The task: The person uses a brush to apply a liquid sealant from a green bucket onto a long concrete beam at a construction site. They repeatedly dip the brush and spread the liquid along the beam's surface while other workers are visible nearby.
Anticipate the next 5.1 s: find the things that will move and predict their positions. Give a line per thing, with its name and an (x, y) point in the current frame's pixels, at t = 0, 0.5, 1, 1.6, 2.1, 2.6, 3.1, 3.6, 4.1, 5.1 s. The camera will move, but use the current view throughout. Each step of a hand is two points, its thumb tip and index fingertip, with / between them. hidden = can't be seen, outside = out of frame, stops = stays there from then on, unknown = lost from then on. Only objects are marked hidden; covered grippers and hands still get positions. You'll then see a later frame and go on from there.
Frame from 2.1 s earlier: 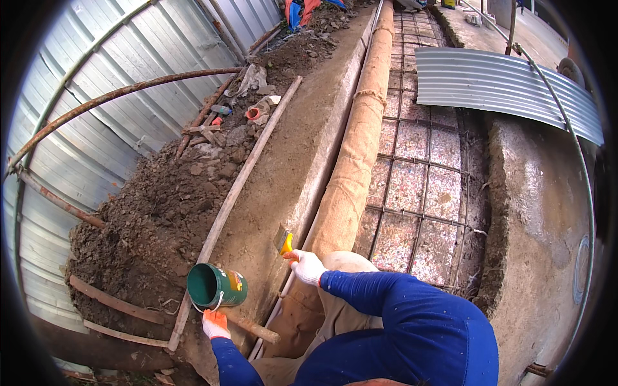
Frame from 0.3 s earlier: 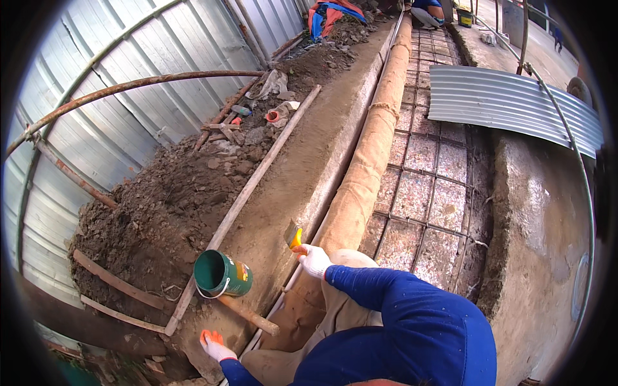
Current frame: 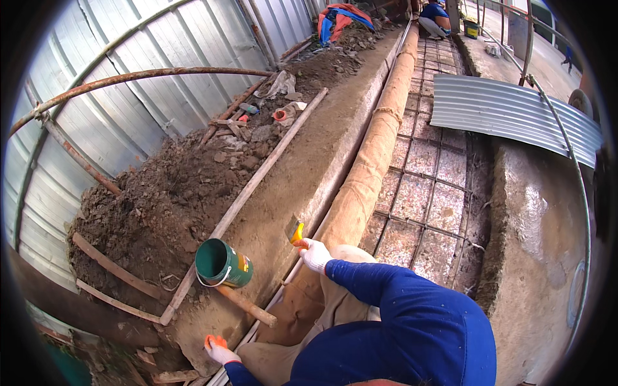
yellow-handled paintbrush: (296, 234) (294, 239) (314, 271) (372, 211) (323, 243) (289, 210) (340, 169) (410, 103) (419, 105) (344, 96)
left hand: (208, 339)/(207, 336) (214, 351)/(214, 348) outside (251, 343)/(256, 341) (244, 349)/(248, 347) (234, 337)/(225, 338) (243, 293)/(245, 290) (278, 205)/(283, 204) (250, 212)/(256, 210) (232, 282)/(237, 282)
right hand: (301, 250)/(296, 244) (298, 260)/(292, 252) (325, 300)/(318, 292) (388, 244)/(378, 236) (340, 275)/(331, 268) (306, 245)/(298, 239) (356, 198)/(346, 193) (425, 122)/(415, 121) (435, 125)/(425, 125) (368, 114)/(356, 114)

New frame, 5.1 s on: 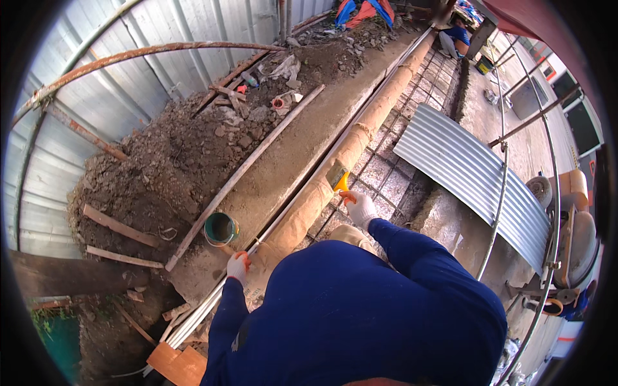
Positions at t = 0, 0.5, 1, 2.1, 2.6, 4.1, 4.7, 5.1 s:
green bucket with white handle: (221, 229) (221, 229) (221, 229) (221, 229) (221, 229) (222, 235) (227, 225) (263, 206)
yellow-handled paintbrush: (341, 181) (356, 191) (319, 182) (338, 173) (374, 151) (311, 222) (299, 214) (304, 196)
left hand: (245, 253)/(246, 251) (265, 256)/(266, 256) (253, 273)/(255, 272) (251, 255)/(252, 252) (283, 219)/(284, 218) (217, 255)/(216, 251) (225, 247)/(223, 245) (251, 230)/(251, 228)
right hand: (348, 202)/(343, 195) (366, 210)/(358, 202) (332, 195)/(325, 190) (348, 191)/(342, 186) (383, 166)/(378, 162) (321, 232)/(316, 230) (310, 227)/(306, 224) (321, 207)/(313, 197)

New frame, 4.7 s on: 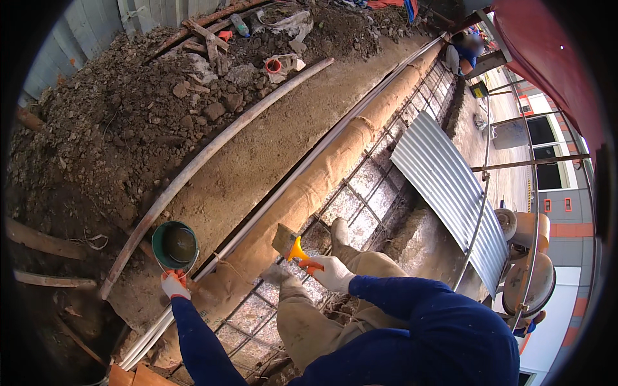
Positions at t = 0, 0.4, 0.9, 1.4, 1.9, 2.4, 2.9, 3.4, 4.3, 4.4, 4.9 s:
green bucket with white handle: (175, 244) (235, 231) (367, 194) (393, 187) (346, 175) (277, 148) (237, 154) (245, 157) stops
yellow-handled paintbrush: (294, 248) (310, 228) (372, 193) (390, 189) (370, 173) (315, 156) (312, 166) (277, 194) (262, 214) (272, 202) (271, 203)
left hand: (173, 271)/(170, 268) (214, 259)/(214, 257) (335, 214)/(337, 209) (366, 200)/(369, 197) (321, 198)/(319, 192) (257, 169)/(252, 167) (218, 173)/(215, 171) (303, 222)/(302, 215) (317, 220)/(318, 214) stops
right hand: (312, 271)/(304, 264) (334, 248)/(324, 231) (386, 205)/(379, 202) (401, 197)/(395, 196) (384, 189)/(375, 179) (327, 172)/(319, 162) (322, 181)/(319, 173) (280, 208)/(281, 197) (284, 212)/(278, 205) (289, 208)/(282, 201) (280, 213)/(276, 202)

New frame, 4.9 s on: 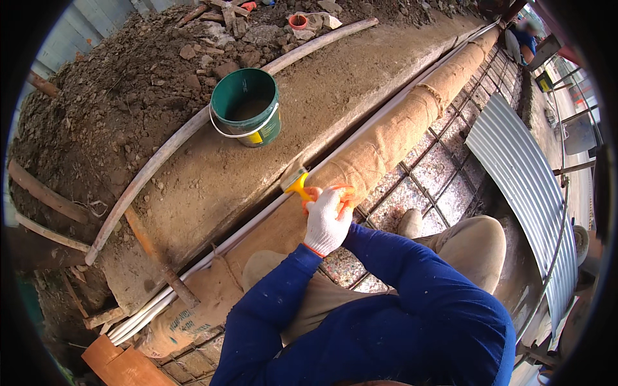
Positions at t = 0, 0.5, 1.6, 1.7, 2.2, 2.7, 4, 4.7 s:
yellow-handled paintbrush: (297, 183) (379, 129) (302, 177) (284, 202) (323, 173) (331, 159) (396, 128) (473, 120)
left hand: (347, 203)/(350, 192) (352, 204)/(354, 189) (354, 198)/(356, 185) (357, 198)/(358, 184) (360, 192)/(361, 179) (352, 190)/(353, 177) (307, 197)/(311, 189) (411, 201)/(404, 192)
right hand: (309, 198)/(306, 184) (383, 140)/(384, 133) (314, 196)/(311, 190) (314, 209)/(310, 204) (342, 186)/(340, 183) (346, 177)/(343, 167) (399, 149)/(391, 133) (470, 135)/(464, 123)

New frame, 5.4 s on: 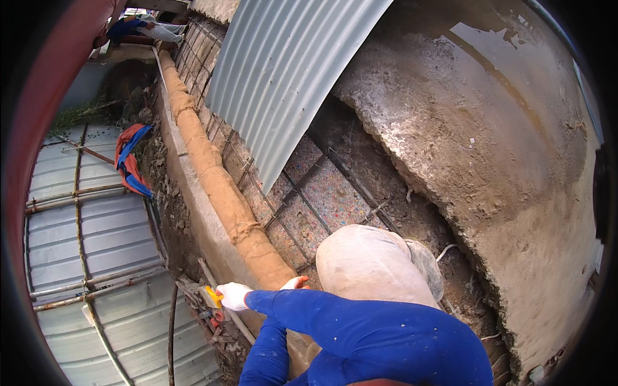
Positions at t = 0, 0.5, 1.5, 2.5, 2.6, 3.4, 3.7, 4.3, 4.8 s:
yellow-handled paintbrush: (212, 296) (215, 297) (244, 315) (276, 337) (274, 338) (264, 336) stops
left hand: (307, 288)/(306, 280) (313, 300)/(313, 294) (342, 317)/(338, 307) (333, 307)/(331, 301) (329, 308)/(329, 302) (302, 323)/(303, 316) stops
right hand: (222, 301)/(218, 295) (225, 300)/(222, 296) (255, 319)/(251, 312) (288, 341)/(283, 333) (286, 341)/(281, 333) (273, 339)/(269, 330) stops

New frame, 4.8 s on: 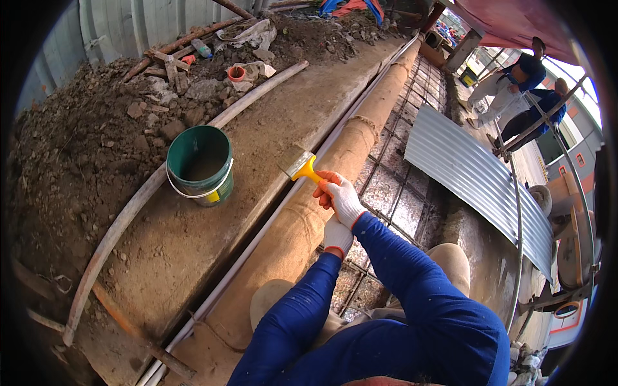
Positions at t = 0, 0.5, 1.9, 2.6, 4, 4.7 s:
yellow-handled paintbrush: (304, 167) (305, 167) (201, 152) (220, 168) (307, 145) (272, 216)
left hand: (349, 218)/(348, 216) (349, 217)/(349, 215) (361, 212)/(361, 207) (380, 228)/(376, 215) (360, 263)/(358, 256) (365, 273)/(365, 266)
right hand: (323, 182)/(318, 175) (322, 181)/(317, 175) (244, 142)/(226, 137) (226, 159)/(220, 161) (322, 168)/(317, 159) (291, 213)/(286, 212)

